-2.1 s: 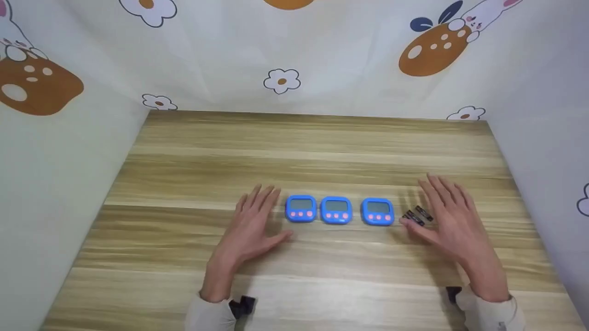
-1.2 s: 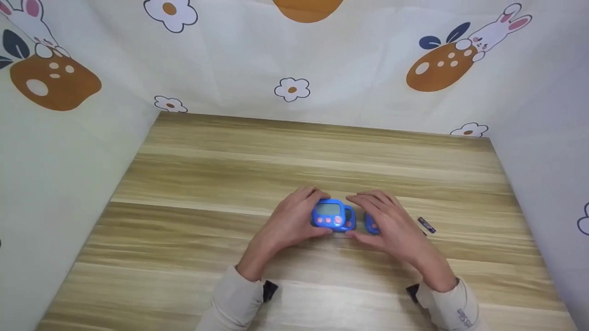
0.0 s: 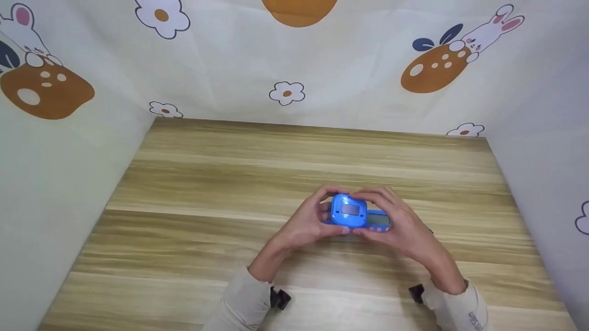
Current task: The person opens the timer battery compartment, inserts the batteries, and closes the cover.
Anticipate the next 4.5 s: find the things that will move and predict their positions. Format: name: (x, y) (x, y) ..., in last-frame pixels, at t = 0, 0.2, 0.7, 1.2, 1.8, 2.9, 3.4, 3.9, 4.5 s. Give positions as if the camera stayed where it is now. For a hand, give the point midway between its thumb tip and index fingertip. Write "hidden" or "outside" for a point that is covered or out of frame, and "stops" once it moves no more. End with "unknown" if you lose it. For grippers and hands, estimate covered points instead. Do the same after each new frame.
blue digital timer: (349, 211) (349, 207) (347, 207) (339, 215) (338, 218) (338, 207) (341, 211) stops
blue battery cover: (348, 222) (353, 218) (359, 209) (352, 217) (353, 218) (387, 267) stops
black AAA battery: (410, 235) (410, 235) (410, 235) (410, 235) (410, 235) (410, 235) (410, 235) (411, 236) (360, 221)
left hand: (344, 214) (340, 213) (342, 210) (344, 211) (344, 212) (342, 201) (345, 206) (346, 208) (352, 212)
right hand: (351, 216) (358, 211) (356, 214) (348, 221) (347, 223) (382, 269) (411, 239) (408, 240) (358, 226)

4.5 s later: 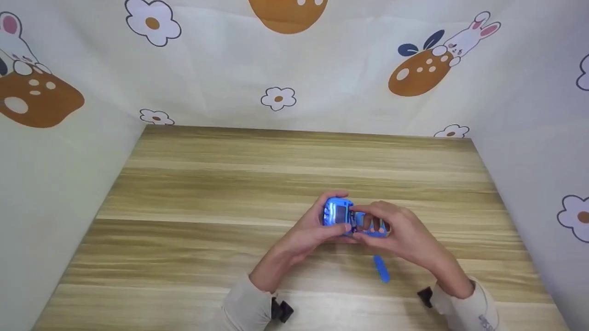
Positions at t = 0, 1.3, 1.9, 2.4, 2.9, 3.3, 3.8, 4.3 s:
blue battery cover: (382, 268) (382, 268) (382, 268) (380, 267) (379, 266) (374, 262) (358, 215) (347, 210)
black AAA battery: (353, 222) (347, 211) (351, 213) (345, 209) (347, 212) (346, 212) (349, 211) hidden
right hand: (351, 226) (348, 213) (358, 214) (376, 270) (374, 269) (371, 266) (360, 217) (348, 214)

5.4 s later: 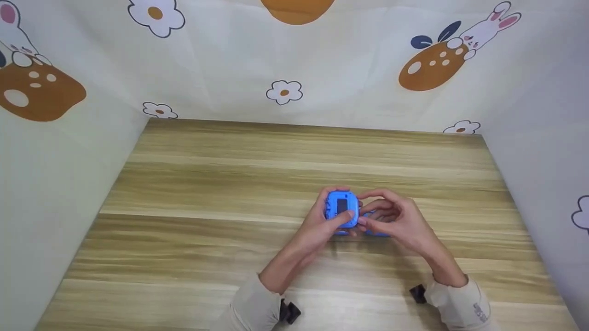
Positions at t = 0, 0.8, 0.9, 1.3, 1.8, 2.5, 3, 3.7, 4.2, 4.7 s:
blue digital timer: (341, 209) (354, 213) (353, 212) (350, 212) (357, 218) (312, 219) (301, 220) (292, 214) stops
blue digital timer: (341, 233) (341, 233) (341, 233) (341, 233) (341, 233) (341, 233) (341, 233) (340, 217) (353, 212) (354, 211)
blue battery cover: (354, 209) (361, 222) (354, 223) (350, 223) hidden hidden hidden hidden hidden hidden
left hand: (346, 202) (351, 213) (350, 213) (346, 217) (354, 220) (309, 220) (299, 220) (331, 221) (342, 209) (342, 207)
right hand: (358, 211) (358, 216) (356, 215) (355, 216) (351, 222) (314, 221) (306, 221) (342, 223) (355, 210) (354, 209)

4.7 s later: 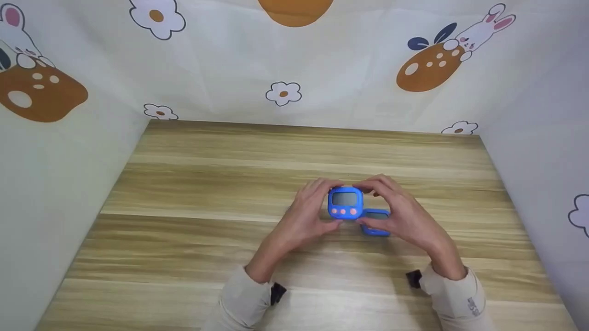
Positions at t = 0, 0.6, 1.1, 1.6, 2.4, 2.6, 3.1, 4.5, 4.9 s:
blue digital timer: (345, 203) (341, 201) (347, 201) (343, 202) (338, 208) (336, 208) (335, 208) (333, 202) (335, 203)
blue battery cover: hidden (341, 212) (356, 208) (356, 202) (350, 208) (349, 209) (349, 209) (398, 225) (399, 227)
right hand: (352, 208) (349, 209) (356, 203) (352, 207) (346, 213) (345, 213) (344, 212) (395, 228) (410, 231)

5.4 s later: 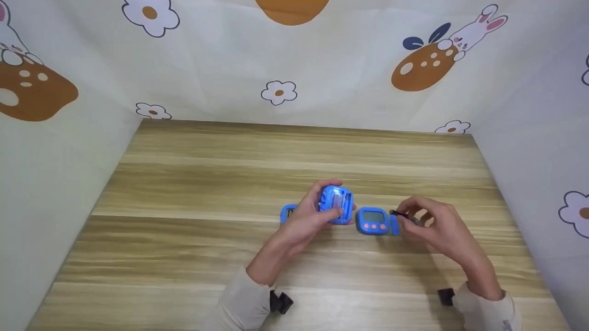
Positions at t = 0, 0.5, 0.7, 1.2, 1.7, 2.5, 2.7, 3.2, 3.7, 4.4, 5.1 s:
blue battery cover: (395, 225) hidden hidden hidden hidden (394, 223) (394, 223) (415, 250) (418, 254) (365, 204) (350, 202)
black AAA battery: (400, 214) (358, 205) (350, 206) (349, 202) (347, 201) (345, 199) (344, 199) (346, 200) (345, 200) (352, 205) hidden
left hand: (338, 199) (338, 200) (339, 200) (340, 201) (349, 208) (338, 201) (337, 201) (339, 202) (338, 202) (346, 207) (343, 202)
right hand: (395, 220) (354, 210) (349, 213) (348, 208) (348, 209) (389, 227) (388, 227) (388, 226) (414, 256) (368, 209) (350, 205)

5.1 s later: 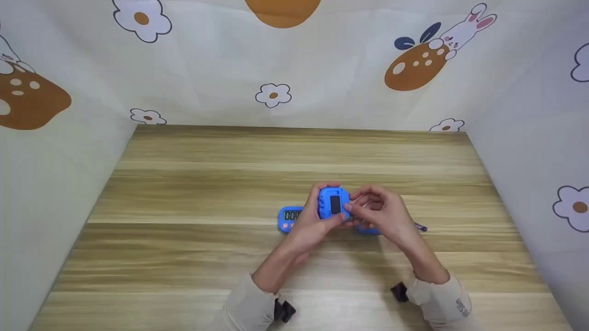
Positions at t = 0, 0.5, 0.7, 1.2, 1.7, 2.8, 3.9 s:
blue digital timer: (334, 203) (334, 204) (335, 205) (338, 204) (339, 207) (343, 206) (336, 220)
blue battery cover: (347, 202) (348, 205) (348, 206) (350, 210) (342, 217) hidden hidden
left hand: (339, 203) (339, 202) (340, 202) (339, 206) (338, 211) (338, 210) (330, 211)
right hand: (346, 205) (351, 205) (351, 205) (352, 204) (347, 212) (347, 212) (368, 224)

